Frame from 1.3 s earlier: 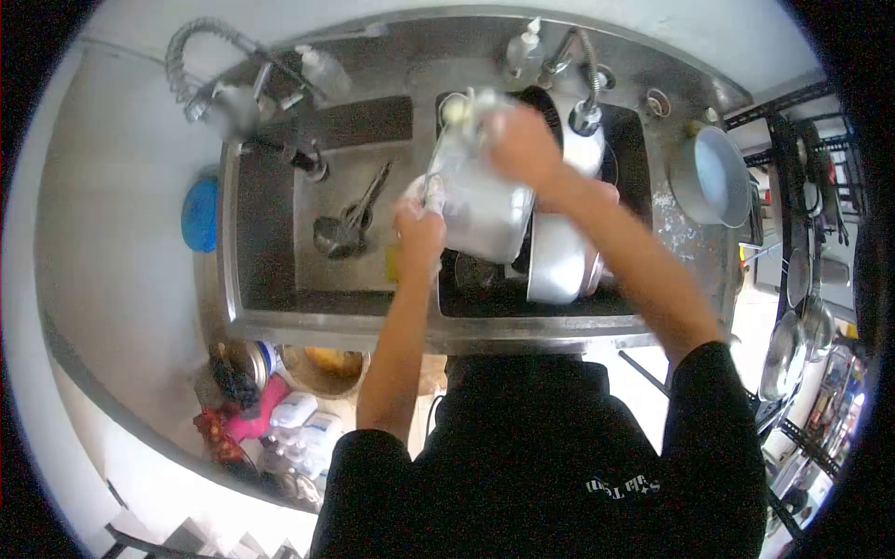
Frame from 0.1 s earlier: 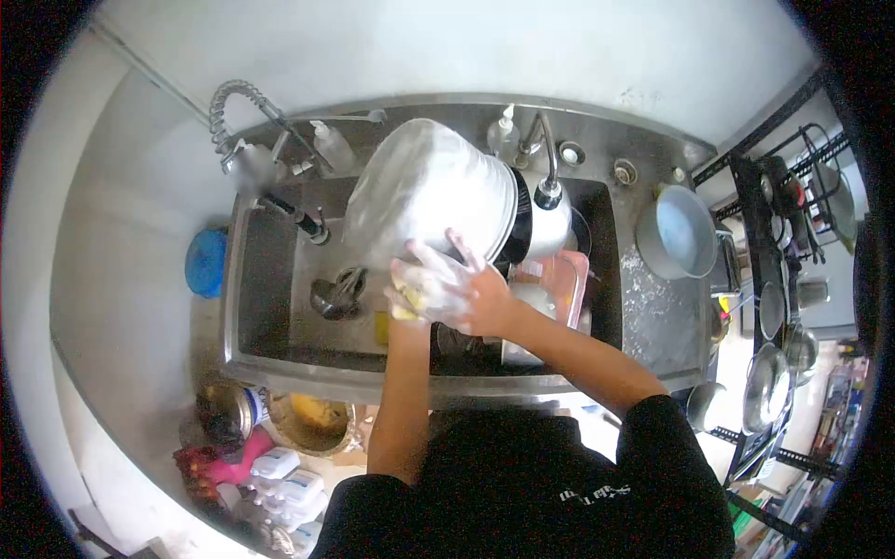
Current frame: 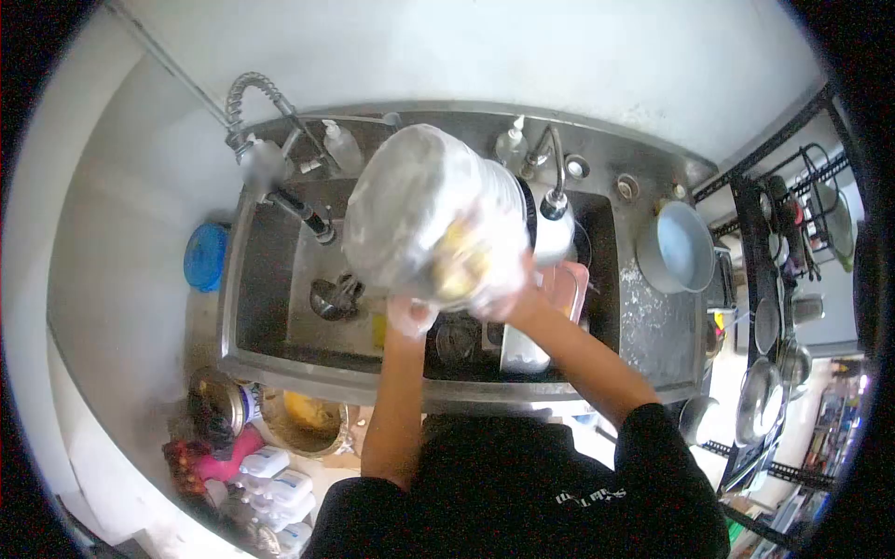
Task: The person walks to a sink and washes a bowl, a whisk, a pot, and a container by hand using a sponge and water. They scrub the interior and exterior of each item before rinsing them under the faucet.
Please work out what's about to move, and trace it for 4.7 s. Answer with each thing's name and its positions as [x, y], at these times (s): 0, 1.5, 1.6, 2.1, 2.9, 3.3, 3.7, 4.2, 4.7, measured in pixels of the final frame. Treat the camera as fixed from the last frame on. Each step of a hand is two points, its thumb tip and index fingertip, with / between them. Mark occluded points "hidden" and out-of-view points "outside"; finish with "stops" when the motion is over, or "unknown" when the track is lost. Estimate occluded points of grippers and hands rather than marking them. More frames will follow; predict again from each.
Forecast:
clear round plastic container: [434, 210] [355, 320] [365, 316] stops
yellow-green sponge: [457, 263] [646, 268] [676, 250] [668, 240] [589, 276] [510, 306] [506, 307] [508, 326] [496, 355]
silver pot with black interior: [526, 342] [526, 342] [526, 342] [534, 326] [485, 296] [490, 316] [497, 321] [509, 318] [510, 321]
left hand: [390, 269]/[411, 249] [371, 323]/[364, 315] [382, 319]/[374, 314] [516, 317]/[516, 316] [511, 335]/[509, 321] [517, 363]/[508, 356] [494, 338]/[496, 315] [470, 305]/[465, 294] [471, 307]/[464, 300]
right hand: [459, 279]/[447, 247] [642, 273]/[653, 260] [671, 253]/[678, 246] [665, 246]/[673, 235] [583, 281]/[588, 269] [514, 316]/[514, 295] [517, 315]/[514, 296] [498, 339]/[496, 332] [496, 353]/[489, 340]

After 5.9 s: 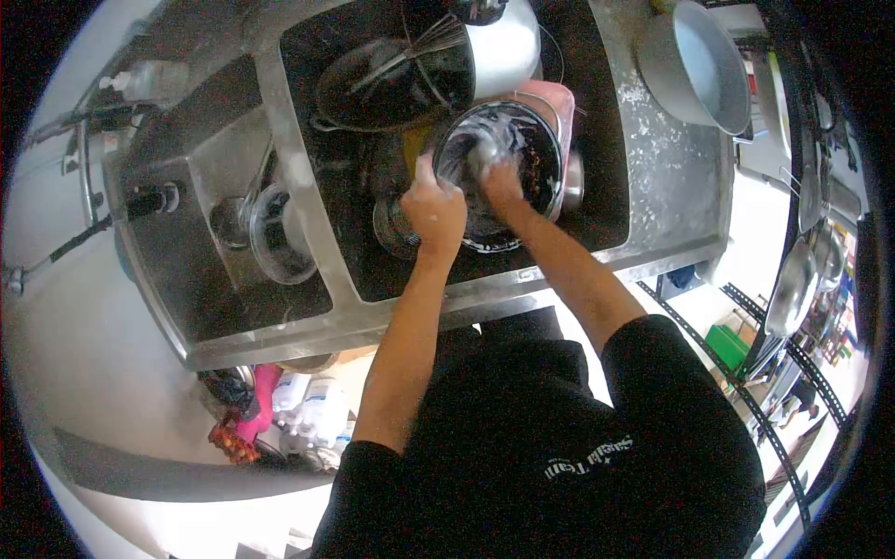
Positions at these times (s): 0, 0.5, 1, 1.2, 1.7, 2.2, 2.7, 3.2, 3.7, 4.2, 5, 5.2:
yellow-green sponge: [488, 157] [501, 186] [543, 164] [518, 201] [547, 157] [542, 174] [546, 154] [503, 175] [464, 195] [465, 214] [505, 240] [480, 197]
silver pot with black interior: [496, 175] [502, 172] [524, 177] [531, 175] [533, 169] [527, 172] [520, 169] [518, 167] [522, 188] [515, 197] stops
left hand: [439, 177]/[431, 156] [446, 174]/[442, 150] [488, 160]/[481, 139] [493, 158]/[492, 132] [489, 152]/[495, 123] [491, 150]/[495, 121] [492, 150]/[501, 125] [472, 153]/[464, 138] [463, 179]/[451, 178] [459, 168]/[447, 167] [449, 184]/[447, 152] [451, 188]/[447, 154]
right hand: [472, 167]/[475, 154] [481, 192]/[484, 182] [536, 194]/[534, 179] [508, 213]/[505, 197] [535, 179]/[535, 170] [528, 194]/[529, 181] [544, 179]/[544, 176] [490, 220]/[483, 206] [451, 215]/[455, 203] [454, 216]/[459, 208] [506, 252]/[493, 235] [481, 208]/[471, 198]

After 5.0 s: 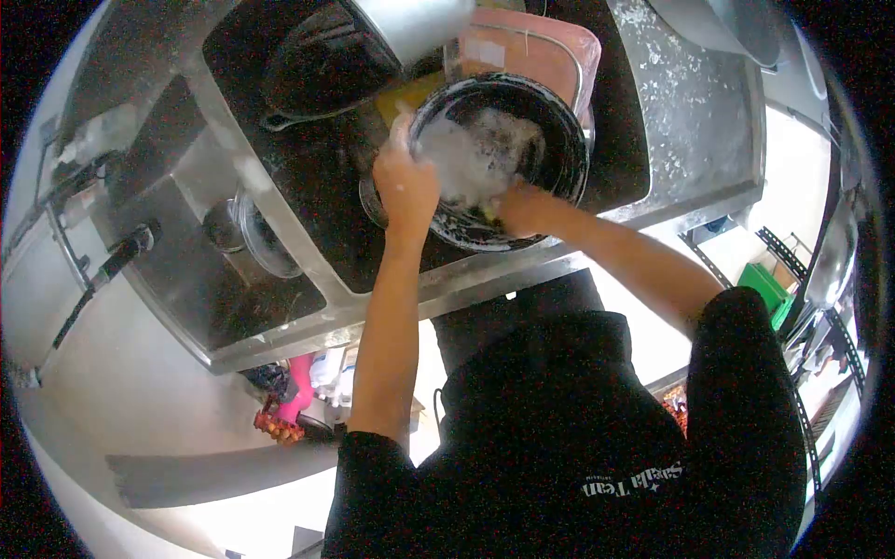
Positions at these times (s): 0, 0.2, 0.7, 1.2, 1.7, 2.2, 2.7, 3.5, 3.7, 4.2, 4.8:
yellow-green sponge: [495, 211] [462, 161] [493, 139] [492, 213] [488, 199] [516, 136] [600, 54] outside stops
silver pot with black interior: [496, 161] [496, 161] [491, 161] [477, 164] [480, 162] [457, 171] [455, 170] [451, 152] [458, 153] [453, 159] [455, 166]
left hand: [417, 155]/[406, 118] [418, 160]/[405, 122] [416, 158]/[400, 122] [465, 165]/[467, 136] [476, 185]/[475, 155] [484, 203]/[481, 177] [482, 214]/[473, 180] [459, 154]/[448, 116] [475, 166]/[473, 144] [491, 173]/[490, 137] [480, 152]/[464, 117]
right hand: [504, 218]/[489, 198] [469, 171]/[457, 159] [482, 156]/[477, 144] [501, 219]/[483, 204] [507, 201]/[492, 181] [554, 134]/[535, 98] unknown

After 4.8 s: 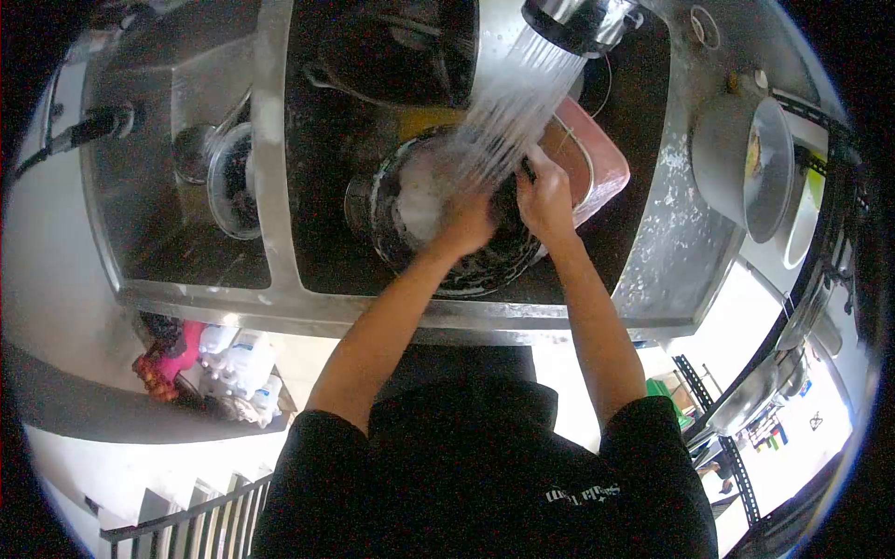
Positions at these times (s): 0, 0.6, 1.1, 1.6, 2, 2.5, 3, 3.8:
silver pot with black interior: [457, 211] [456, 213] [471, 203] [386, 214] [430, 215] [464, 189] [445, 199] [472, 185]
left hand: [481, 208]/[485, 171] [468, 256]/[474, 229] [498, 290]/[494, 271] [338, 189]/[354, 212] [430, 268]/[430, 247] [494, 215]/[489, 190] [474, 221]/[490, 165] [409, 142]/[394, 125]
right hand: [524, 169]/[520, 144] [532, 169]/[530, 146] [513, 130]/[499, 107] [434, 122]/[421, 112] [504, 126]/[497, 105] [537, 172]/[527, 122] [583, 169]/[579, 123] [766, 184]/[779, 164]

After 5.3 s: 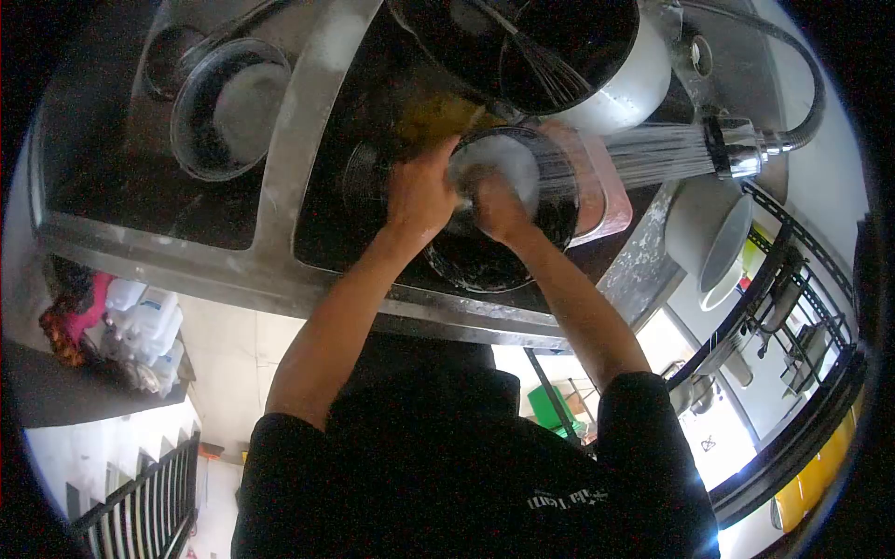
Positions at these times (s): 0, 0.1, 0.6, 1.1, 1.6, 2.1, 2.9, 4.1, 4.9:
yellow-green sponge: [468, 193] [469, 208] [468, 216] [467, 223] [477, 195] [484, 217] [495, 254] [504, 268] [590, 152]
silver pot with black interior: [501, 207] [500, 207] [504, 207] [506, 214] [505, 217] [515, 216] [551, 224] [495, 212] [538, 235]
left hand: [446, 169]/[453, 136] [445, 174]/[452, 139] [445, 168]/[452, 137] [445, 174]/[451, 143] [443, 177]/[449, 148] [457, 175]/[459, 147] [515, 178]/[529, 147] [481, 265]/[479, 227] [508, 191]/[503, 216]
right hand: [475, 202]/[462, 183] [470, 222]/[460, 198] [481, 179]/[475, 161] [445, 245]/[447, 219] [475, 216]/[468, 190] [482, 192]/[482, 172] [502, 260]/[500, 252] [519, 272]/[511, 261] [598, 174]/[598, 153]

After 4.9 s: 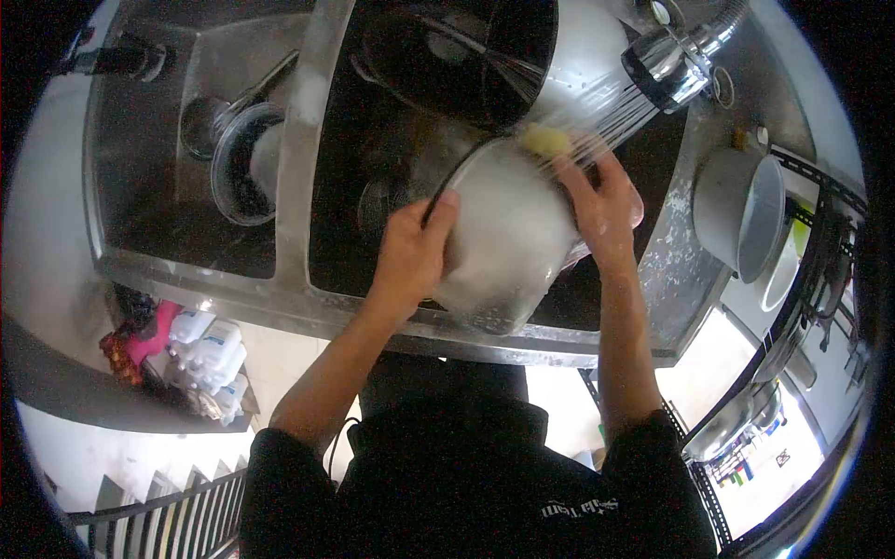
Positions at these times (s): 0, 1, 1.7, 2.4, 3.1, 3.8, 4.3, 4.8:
yellow-green sponge: [547, 141] [443, 181] [508, 154] [795, 219] [771, 227] [762, 227] [755, 227] [665, 193]
silver pot with black interior: [501, 235] [253, 228] [239, 160] stops
rectangular steel container: hidden hidden [483, 213] [501, 210] [489, 212] [420, 146] [436, 81] [477, 148]
left hand: [458, 196]/[468, 222] [247, 283]/[243, 244] [265, 196]/[258, 170] [478, 197]/[465, 171] [446, 194]/[447, 179] [371, 200]/[364, 203] [396, 102]/[390, 92] [449, 166]/[444, 166]
right hand: [563, 163]/[564, 142] [432, 220]/[443, 170] [544, 140]/[522, 125] [795, 217]/[799, 208] [774, 230]/[779, 217] [732, 220]/[729, 213] [767, 233]/[757, 225] [444, 155]/[444, 118]

